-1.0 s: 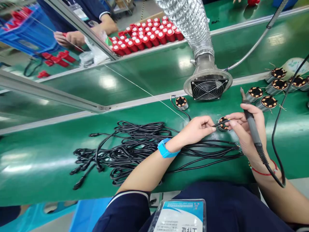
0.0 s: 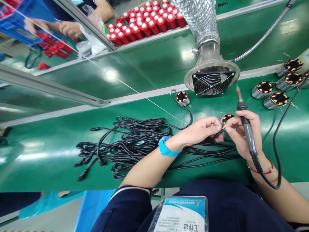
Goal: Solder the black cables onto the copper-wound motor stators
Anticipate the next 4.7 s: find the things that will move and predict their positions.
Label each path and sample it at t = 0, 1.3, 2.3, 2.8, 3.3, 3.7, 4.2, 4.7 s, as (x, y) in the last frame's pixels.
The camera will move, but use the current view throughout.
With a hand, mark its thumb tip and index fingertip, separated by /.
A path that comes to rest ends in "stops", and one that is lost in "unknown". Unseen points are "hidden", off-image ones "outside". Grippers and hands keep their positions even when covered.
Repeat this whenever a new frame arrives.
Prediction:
grey soldering iron: (248, 131) (253, 143) (251, 141) (243, 131) (237, 130) (235, 127) (250, 137) (255, 150)
black cable: (217, 133) (207, 115) (207, 114) (206, 113) (206, 115) (207, 118) (209, 121) (208, 121)
left hand: (227, 129)/(221, 132) (210, 117)/(211, 119) (211, 115)/(211, 118) (211, 115)/(211, 117) (212, 114)/(212, 117) (216, 118)/(215, 122) (210, 121)/(211, 124) (209, 122)/(210, 124)
right hand: (226, 129)/(237, 115) (237, 133)/(237, 129) (234, 131)/(238, 123) (231, 127)/(235, 111) (224, 126)/(227, 112) (221, 123)/(225, 108) (235, 130)/(238, 114) (235, 142)/(235, 136)

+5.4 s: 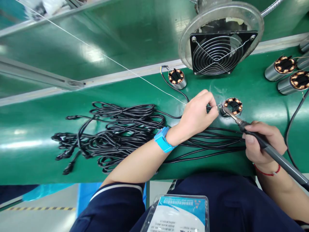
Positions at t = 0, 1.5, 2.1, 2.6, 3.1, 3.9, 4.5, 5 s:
grey soldering iron: (268, 148) (237, 119) (241, 120) (247, 116) (272, 157) (268, 156) (265, 134) (251, 116)
left hand: (211, 107)/(212, 111) (215, 106)/(217, 111) (214, 111)/(217, 116) (213, 112)/(215, 116) (214, 111)/(216, 116) (215, 111)/(216, 116) (216, 110)/(217, 115) (215, 110)/(216, 109)
right hand: (244, 136)/(245, 129) (224, 113)/(228, 96) (226, 114)/(230, 97) (230, 113)/(235, 93) (247, 142)/(251, 134) (245, 142)/(246, 135) (240, 122)/(249, 99) (231, 114)/(238, 94)

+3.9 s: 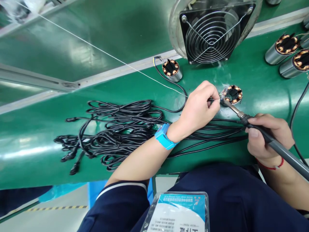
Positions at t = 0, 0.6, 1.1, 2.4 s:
grey soldering iron: (271, 142) (267, 119) (251, 102) (250, 105)
copper-wound motor stator: (232, 95) (232, 95) (231, 96) (225, 101)
black cable: (211, 100) (211, 100) (209, 98) (203, 93)
left hand: (213, 101)/(215, 106) (214, 100)/(215, 105) (213, 99)/(215, 99) (207, 91)/(205, 99)
right hand: (246, 129)/(247, 122) (240, 108)/(248, 82) (230, 102)/(236, 80) (230, 101)/(238, 80)

